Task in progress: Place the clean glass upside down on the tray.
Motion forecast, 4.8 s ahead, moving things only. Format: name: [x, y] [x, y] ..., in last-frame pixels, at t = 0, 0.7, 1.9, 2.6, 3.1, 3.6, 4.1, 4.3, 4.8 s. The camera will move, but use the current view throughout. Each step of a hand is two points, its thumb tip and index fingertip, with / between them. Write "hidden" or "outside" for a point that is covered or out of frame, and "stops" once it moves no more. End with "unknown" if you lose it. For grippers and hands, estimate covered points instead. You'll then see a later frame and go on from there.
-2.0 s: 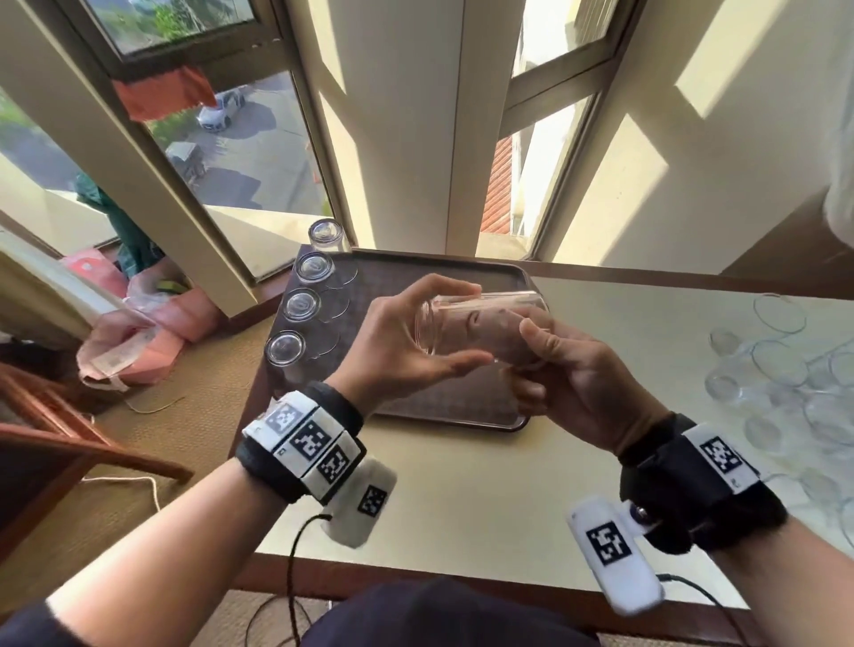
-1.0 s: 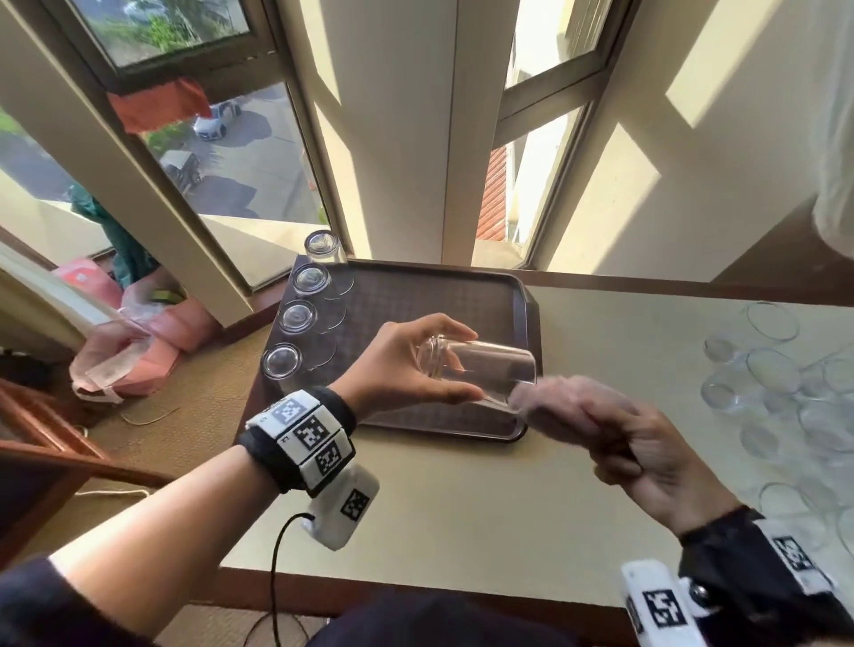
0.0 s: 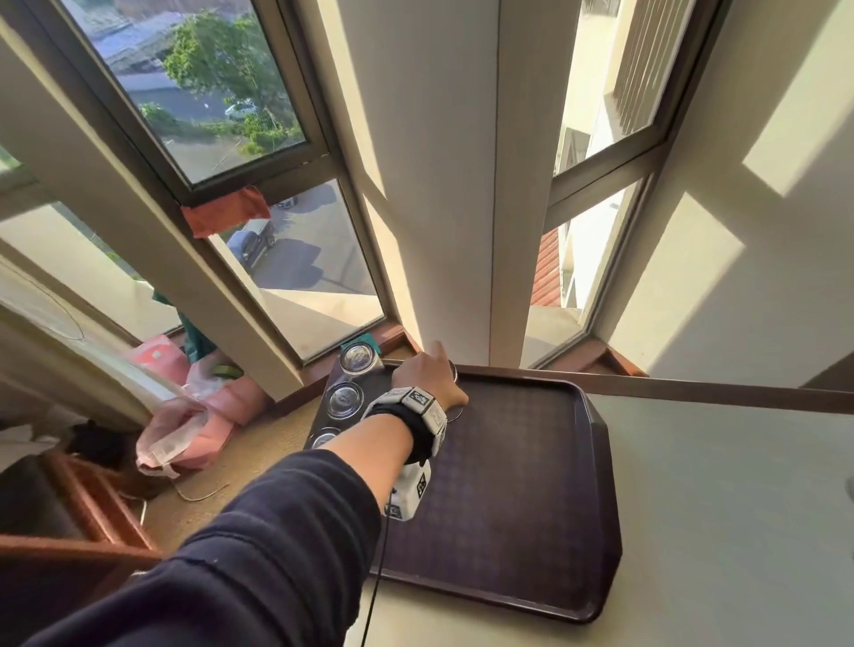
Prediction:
clear drinking glass: outside outside hidden [601, 563] [578, 572] [584, 559] [598, 560] [604, 562] [605, 569]
pink towel: hidden hidden hidden [681, 578] [619, 581] [627, 573] [639, 568] [641, 580] [639, 581]

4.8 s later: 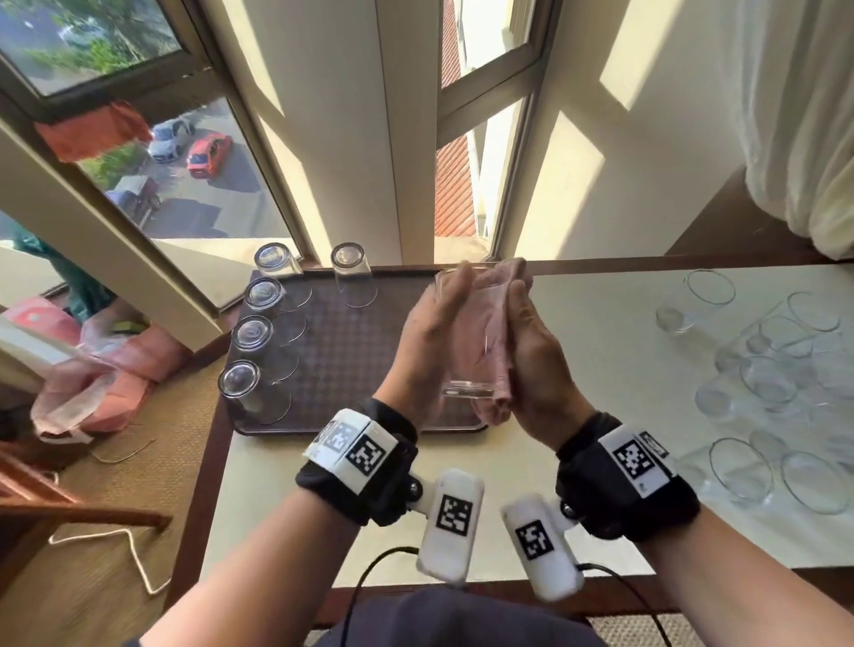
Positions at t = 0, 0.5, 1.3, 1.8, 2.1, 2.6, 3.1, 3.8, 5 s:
clear drinking glass: [471, 334] [466, 334] [462, 330] [465, 328] [474, 327] [472, 322] [478, 310] [468, 318] [478, 320]
pink towel: [494, 339] [487, 337] [490, 312] [494, 318] [496, 313] [492, 320] [508, 289] [489, 309] [501, 388]
left hand: [475, 276]/[493, 281] [461, 271]/[478, 281] [463, 251]/[444, 260] [494, 251]/[441, 243] [471, 256]/[443, 244] [477, 268]/[436, 249] [490, 246]/[453, 239] [448, 258]/[481, 268] [497, 334]/[474, 274]
right hand: [516, 276]/[475, 274] [511, 275]/[462, 275] [493, 272]/[475, 253] [491, 269]/[469, 255] [521, 260]/[504, 236] [515, 263]/[487, 247] [510, 250]/[493, 238] [515, 246]/[471, 242] [488, 302]/[448, 312]

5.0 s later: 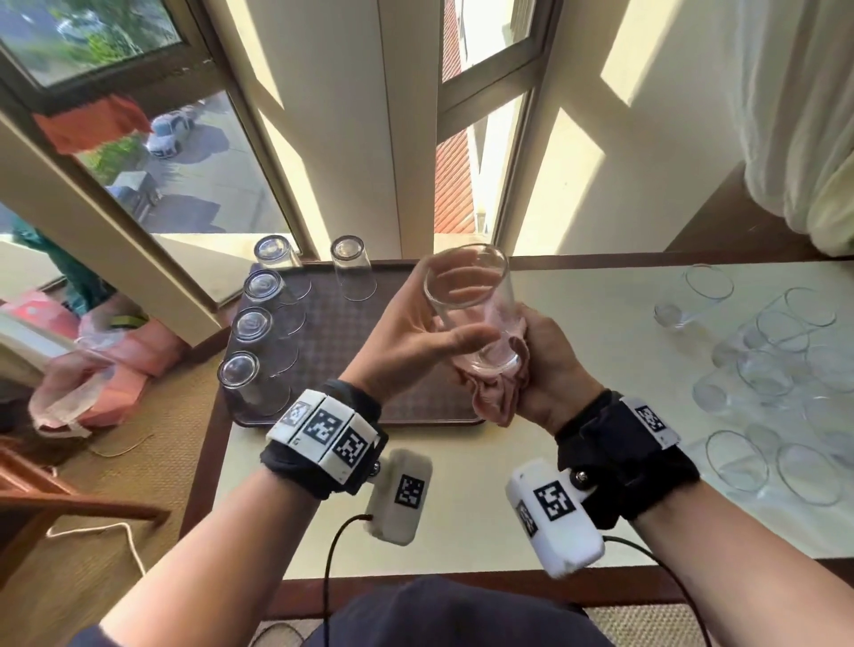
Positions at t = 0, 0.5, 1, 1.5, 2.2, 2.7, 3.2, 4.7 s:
clear drinking glass: [476, 310] [447, 327] [428, 367] [424, 367] [422, 387] [431, 395] [442, 356] [464, 309]
pink towel: [499, 378] [516, 330] [511, 377] [510, 330] [496, 380] [440, 397] [454, 367] [459, 319]
left hand: [496, 322]/[473, 264] [480, 330]/[465, 280] [467, 382]/[461, 337] [460, 374]/[463, 330] [461, 413]/[460, 367] [478, 408]/[475, 374] [439, 349]/[468, 332] [470, 352]/[456, 262]
right hand: [487, 292]/[447, 302] [545, 282]/[504, 293] [495, 369]/[453, 347] [537, 273]/[488, 272] [509, 390]/[470, 355] [475, 387]/[443, 374] [465, 378]/[453, 334] [488, 325]/[476, 281]

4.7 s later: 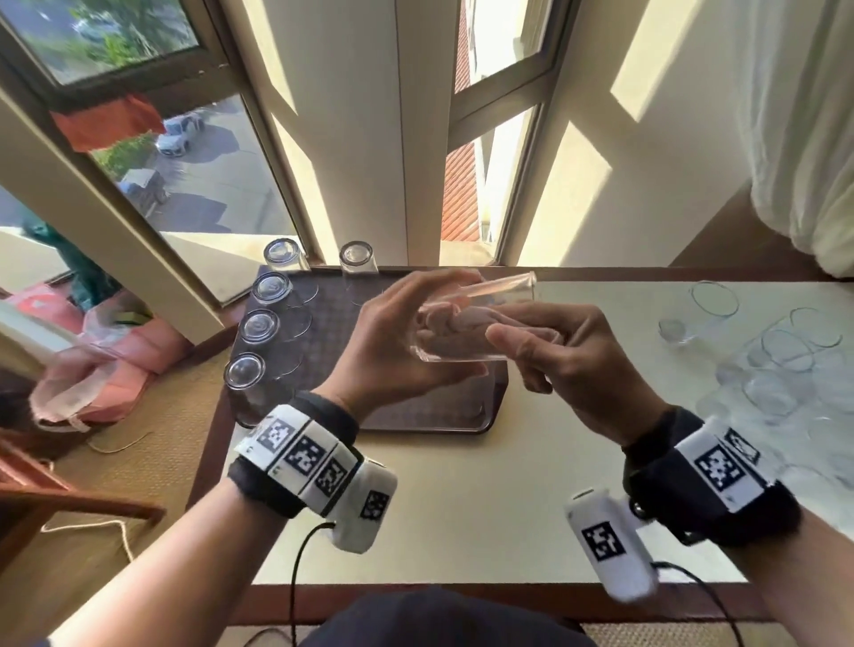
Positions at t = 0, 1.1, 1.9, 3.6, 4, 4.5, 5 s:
left hand: [480, 363]/[469, 273] [477, 345]/[475, 315] [475, 370]/[449, 267] unknown
right hand: [498, 337]/[488, 293] [501, 361]/[487, 324] [493, 372]/[471, 319] unknown

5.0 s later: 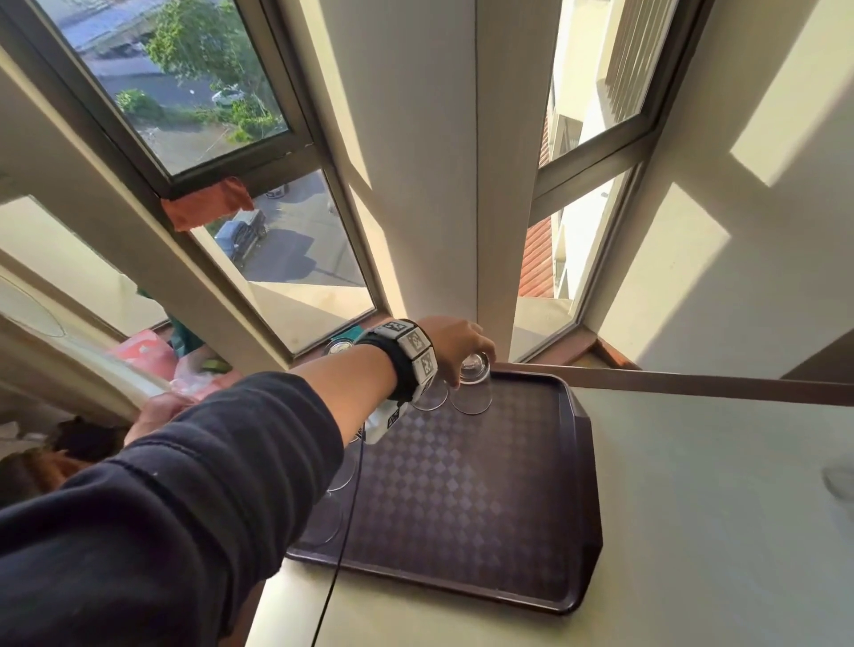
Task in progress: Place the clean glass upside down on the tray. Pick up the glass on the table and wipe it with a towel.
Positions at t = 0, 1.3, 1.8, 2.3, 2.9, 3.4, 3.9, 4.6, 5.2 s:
clear drinking glass: hidden hidden hidden [505, 577] [485, 584] [534, 591] [542, 618] [557, 615] [567, 588]
pink towel: hidden hidden hidden [554, 544] [534, 557] [562, 599] [571, 615] [599, 580] [587, 604]

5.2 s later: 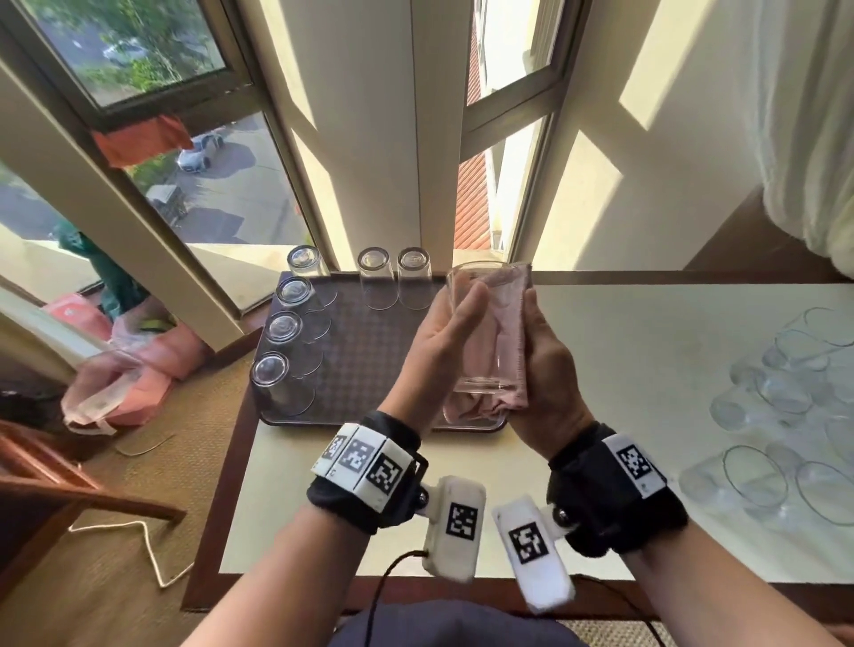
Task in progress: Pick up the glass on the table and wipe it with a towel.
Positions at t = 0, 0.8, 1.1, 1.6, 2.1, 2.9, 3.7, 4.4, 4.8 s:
clear drinking glass: [486, 330] [473, 325] [472, 322] [467, 328] [485, 305] [486, 309] [480, 314] [469, 324] [467, 366]
pink towel: [499, 343] [495, 334] [493, 324] [490, 308] [513, 303] [502, 289] [512, 360] [535, 353] [524, 374]
left hand: [481, 298]/[495, 283] [487, 279]/[462, 264] [478, 279]/[439, 249] [487, 291]/[444, 265] [509, 268]/[478, 255] [520, 274]/[468, 249] [487, 276]/[501, 277] [504, 337]/[479, 275] [492, 397]/[495, 319]
right hand: [527, 292]/[476, 279] [509, 279]/[473, 271] [501, 269]/[483, 254] [491, 275]/[476, 269] [531, 257]/[513, 228] [516, 270]/[498, 244] [519, 278]/[466, 282] [567, 289]/[517, 305] [536, 374]/[477, 370]

